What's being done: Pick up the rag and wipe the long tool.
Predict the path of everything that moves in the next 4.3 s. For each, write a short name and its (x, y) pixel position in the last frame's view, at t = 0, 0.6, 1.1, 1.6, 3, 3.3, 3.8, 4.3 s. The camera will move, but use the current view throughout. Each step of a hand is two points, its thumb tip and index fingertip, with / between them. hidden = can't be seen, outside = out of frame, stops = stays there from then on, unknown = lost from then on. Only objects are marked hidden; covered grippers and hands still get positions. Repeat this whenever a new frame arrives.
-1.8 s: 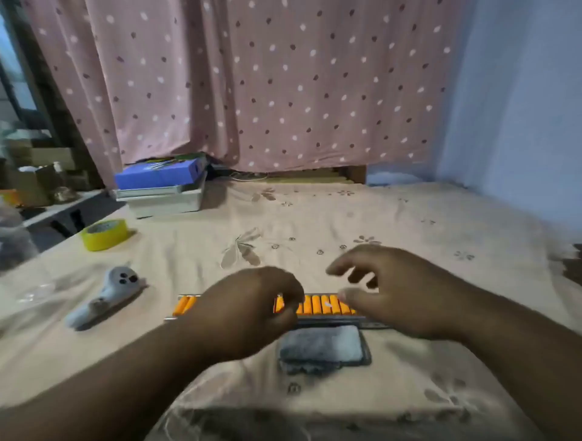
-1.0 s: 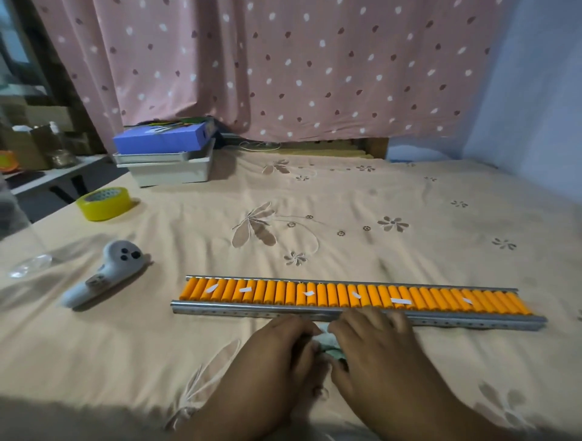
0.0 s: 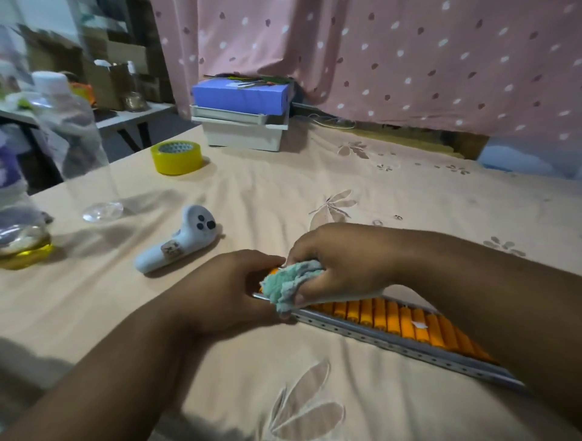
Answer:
light green rag: (291, 283) (361, 238) (361, 257) (449, 277) (507, 275) outside (559, 284) hidden
left hand: (295, 318)/(291, 282) (289, 317)/(290, 258) (289, 316)/(292, 264) (291, 317)/(294, 267) (454, 420)/(430, 343) (431, 413)/(432, 338) unknown
right hand: (291, 295)/(289, 280) (352, 246)/(359, 243) (362, 263)/(369, 254) (439, 287)/(435, 276) (503, 284)/(504, 274) outside (549, 294)/(554, 283) unknown

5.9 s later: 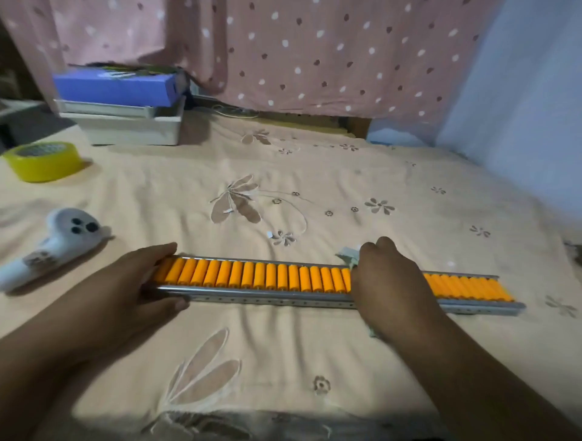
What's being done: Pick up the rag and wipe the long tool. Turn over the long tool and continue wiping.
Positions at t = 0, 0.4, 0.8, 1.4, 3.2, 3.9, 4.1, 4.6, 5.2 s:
light green rag: hidden (235, 252) (165, 250) (567, 324) outside (522, 313) (554, 272) (544, 315) (465, 278)

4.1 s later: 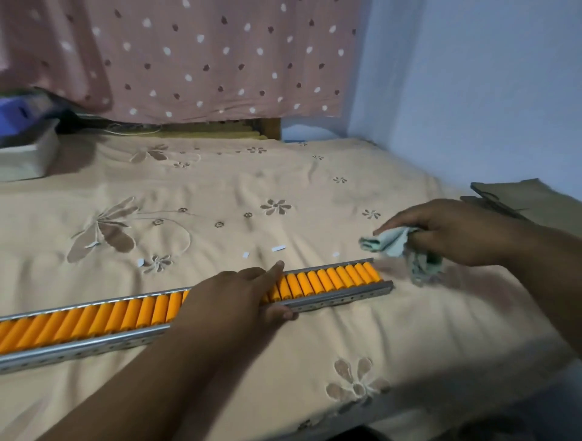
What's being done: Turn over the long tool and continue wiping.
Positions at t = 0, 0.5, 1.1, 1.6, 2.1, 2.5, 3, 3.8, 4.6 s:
light green rag: (400, 247) (399, 290) (339, 267) (347, 244) (320, 318) (320, 254) (244, 295) (159, 314) (69, 319)
left hand: (296, 310)/(289, 251) (297, 305)/(283, 244) (295, 304)/(277, 245) (294, 303)/(274, 245) (293, 305)/(272, 248) (228, 326)/(218, 282) (221, 332)/(205, 287) (160, 351)/(154, 304) outside/(18, 321)
right hand: (410, 238)/(379, 239) (415, 279)/(381, 290) (365, 285)/(338, 266) (360, 242)/(340, 241) (337, 312)/(309, 301) (324, 262)/(328, 265) (260, 312)/(243, 299) (176, 329)/(159, 302) (100, 357)/(93, 334)

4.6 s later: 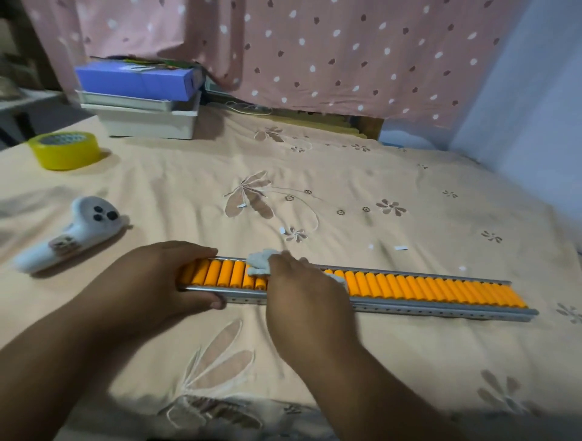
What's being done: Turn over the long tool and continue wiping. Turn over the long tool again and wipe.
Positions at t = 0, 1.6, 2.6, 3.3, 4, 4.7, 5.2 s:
light green rag: (265, 264) hidden hidden (174, 279) (190, 270) (175, 270) (226, 285)

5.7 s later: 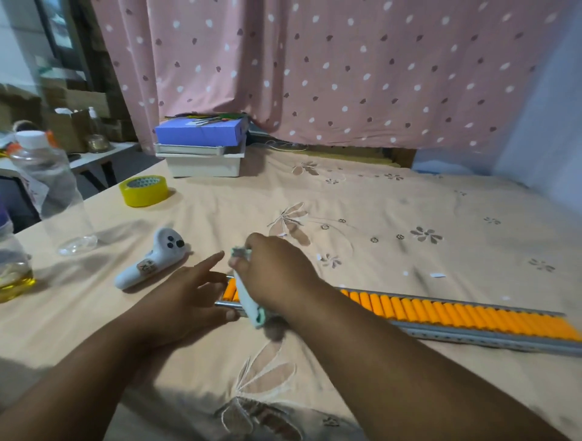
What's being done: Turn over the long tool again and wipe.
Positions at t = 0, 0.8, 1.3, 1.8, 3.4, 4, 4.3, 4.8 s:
light green rag: (246, 289) (361, 312) (370, 293) (419, 321) (542, 312) outside outside (419, 309)
left hand: (237, 317)/(226, 251) (231, 323)/(228, 253) (309, 312)/(287, 257) (355, 331)/(331, 289) (353, 333)/(331, 292) (353, 332)/(328, 296) (358, 332)/(333, 297) (359, 332)/(333, 300)
right hand: (233, 256)/(247, 256) (349, 281)/(363, 291) (354, 261)/(367, 267) (407, 286)/(413, 297) (575, 339)/(542, 317) outside outside/(571, 286) (450, 335)/(419, 308)

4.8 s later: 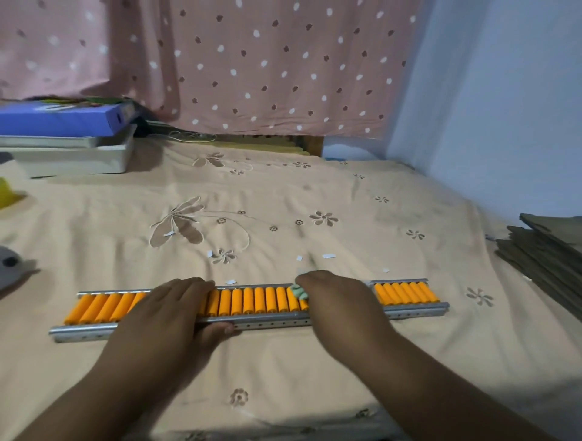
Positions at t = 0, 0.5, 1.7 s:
light green rag: (300, 292) (203, 300) (264, 354)
left hand: (232, 329)/(210, 299) (223, 327)/(215, 280) (241, 346)/(227, 330)
right hand: (326, 313)/(301, 291) (206, 305)/(188, 279) (291, 341)/(303, 333)

